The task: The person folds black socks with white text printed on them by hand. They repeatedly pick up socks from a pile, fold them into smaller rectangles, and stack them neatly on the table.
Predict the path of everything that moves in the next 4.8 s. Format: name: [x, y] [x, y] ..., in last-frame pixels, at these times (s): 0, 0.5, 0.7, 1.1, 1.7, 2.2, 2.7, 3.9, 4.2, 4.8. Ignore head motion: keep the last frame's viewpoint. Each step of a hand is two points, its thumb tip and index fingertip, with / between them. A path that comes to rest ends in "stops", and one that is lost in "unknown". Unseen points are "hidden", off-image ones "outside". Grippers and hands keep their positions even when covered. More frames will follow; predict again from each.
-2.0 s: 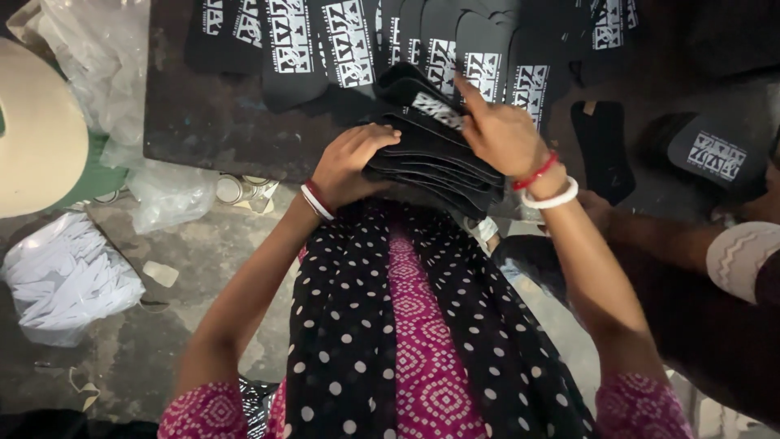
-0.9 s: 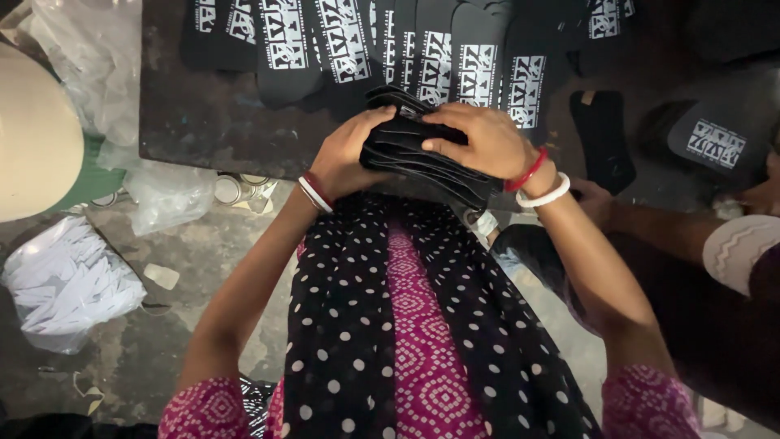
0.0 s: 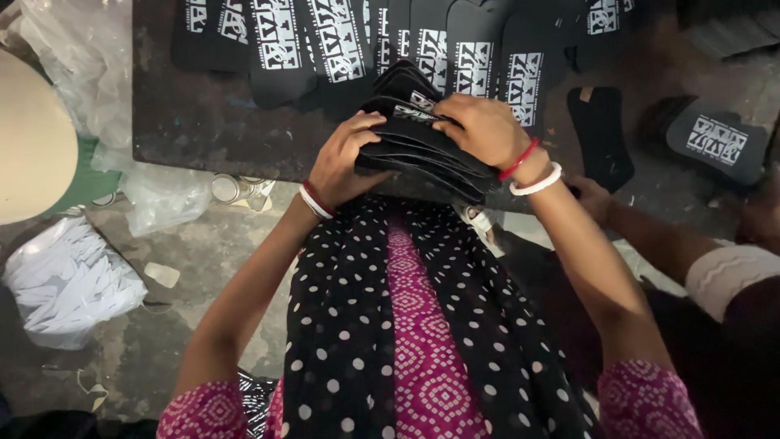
stack of black printed socks: [422, 144] [421, 151] [423, 144] [426, 145] [429, 142] [430, 152] [432, 151] [437, 150] [435, 146] [436, 142]
left hand: [391, 170]/[379, 138] [393, 172]/[382, 128] [392, 167]/[379, 128] [390, 171]/[377, 143] [388, 174]/[387, 128] [392, 176]/[397, 104] [391, 178]/[402, 107] [396, 175]/[401, 115] [393, 172]/[398, 108] [397, 174]/[405, 113]
right hand: [436, 128]/[434, 115] [464, 124]/[424, 91] [455, 122]/[426, 102] [432, 128]/[436, 119] [446, 108]/[456, 123] [443, 130]/[439, 124] [444, 131]/[430, 119] [457, 111]/[439, 80] [434, 132]/[426, 112] [451, 122]/[438, 102]

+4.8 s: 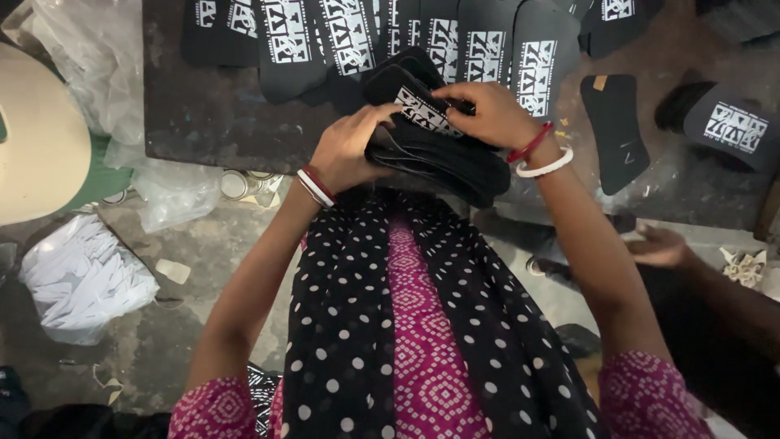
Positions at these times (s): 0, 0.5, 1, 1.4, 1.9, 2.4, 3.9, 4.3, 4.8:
left hand: [395, 171]/[400, 108] [400, 173]/[379, 76] [401, 172]/[390, 110] [400, 171]/[389, 83] [393, 166]/[390, 111] [397, 168]/[377, 138] [391, 156]/[379, 121] [390, 160]/[389, 132] [389, 166]/[394, 119]
right hand: [448, 115]/[435, 96] [439, 121]/[430, 106] [445, 121]/[431, 77] [443, 117]/[424, 88] [454, 135]/[428, 119] [445, 130]/[436, 105] [454, 122]/[448, 101] [442, 130]/[437, 108] [453, 117]/[441, 99]

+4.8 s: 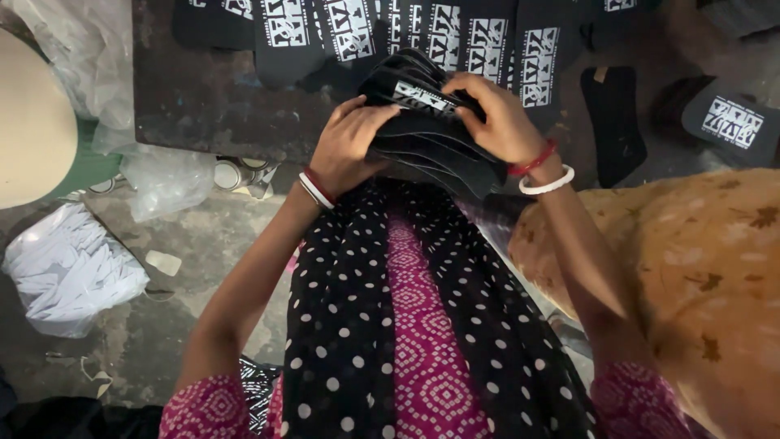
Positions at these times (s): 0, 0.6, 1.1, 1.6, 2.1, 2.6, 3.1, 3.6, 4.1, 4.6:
left hand: [390, 159]/[396, 111] [383, 161]/[387, 109] [391, 162]/[395, 121] [395, 157]/[394, 88] [390, 149]/[400, 136] [390, 164]/[410, 102] [393, 156]/[401, 145] [391, 142]/[396, 123] [397, 147]/[403, 108] [410, 143]/[422, 127]
right hand: [456, 111]/[444, 92] [450, 117]/[448, 102] [446, 121]/[433, 106] [446, 126]/[436, 107] [441, 130]/[435, 105] [433, 151]/[425, 113] [435, 157]/[426, 104] [443, 136]/[427, 98] [435, 156]/[432, 127] [443, 138]/[436, 119]

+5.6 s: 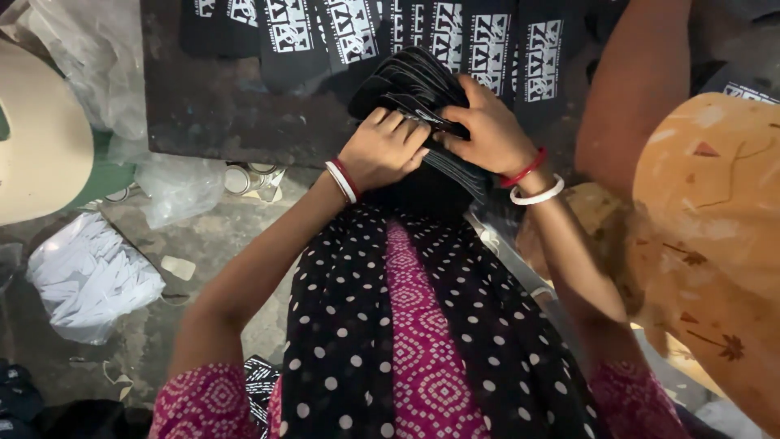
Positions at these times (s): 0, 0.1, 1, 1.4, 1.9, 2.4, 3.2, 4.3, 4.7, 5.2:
stack of black printed socks: [424, 126] [426, 125] [430, 136] [427, 142] [432, 141] [431, 140] [435, 137] [431, 136] [423, 133] [436, 151]
left hand: [424, 151]/[423, 129] [426, 154]/[418, 135] [418, 153]/[420, 149] [401, 142]/[384, 97] [411, 167]/[408, 68] [397, 159]/[409, 147] [392, 166]/[411, 130] [393, 166]/[413, 142] [383, 144]/[378, 108] [394, 146]/[390, 64]
right hand: [444, 143]/[443, 119] [447, 145]/[445, 120] [450, 155]/[443, 135] [448, 165]/[451, 140] [453, 151]/[454, 145] [448, 148]/[454, 138] [446, 144]/[455, 133] [462, 153]/[457, 145] [462, 156]/[462, 146] [503, 165]/[514, 127]

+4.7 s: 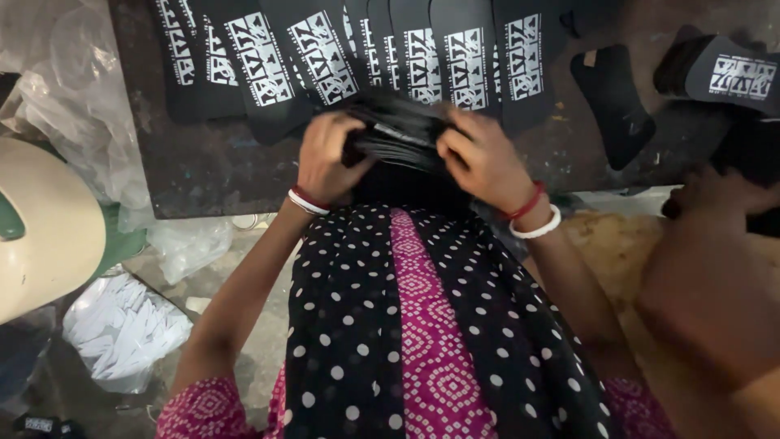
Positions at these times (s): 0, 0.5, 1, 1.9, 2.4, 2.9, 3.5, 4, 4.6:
stack of black printed socks: [405, 140] [421, 155] [448, 140] [452, 125] [455, 113] [438, 111] [444, 109] [435, 118] [433, 129]
left hand: [369, 157]/[358, 124] [381, 157]/[361, 81] [418, 155]/[412, 89] [419, 148]/[408, 79] [405, 168]/[409, 71] [394, 137]/[391, 72] [415, 148]/[392, 55] [402, 138]/[397, 82] [400, 166]/[396, 82]
right hand: [447, 156]/[444, 147] [488, 158]/[494, 119] [536, 157]/[526, 135] [492, 194]/[477, 175] [494, 173]/[497, 167] [501, 200]/[493, 194] [495, 132]/[514, 94] [454, 151]/[486, 96] [442, 173]/[472, 98]

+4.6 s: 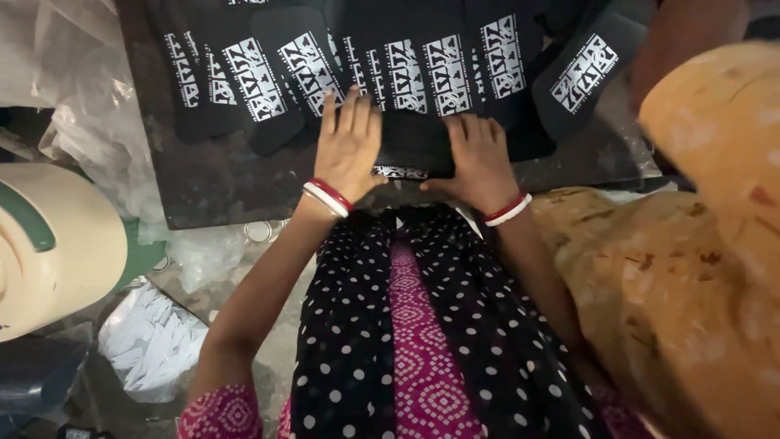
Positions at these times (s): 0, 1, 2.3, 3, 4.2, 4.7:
stack of black printed socks: [412, 146] [406, 148] [365, 145] [356, 149] [362, 150] [361, 156]
left hand: [384, 183]/[370, 106] [390, 168]/[409, 109] [350, 163]/[365, 110] [346, 140]/[354, 115] [334, 173]/[320, 112] [323, 169]/[315, 121]
right hand: [425, 188]/[446, 115] [406, 164]/[421, 103] [384, 156]/[377, 109] [375, 161]/[369, 116] [380, 189]/[419, 128] [398, 174]/[416, 126]

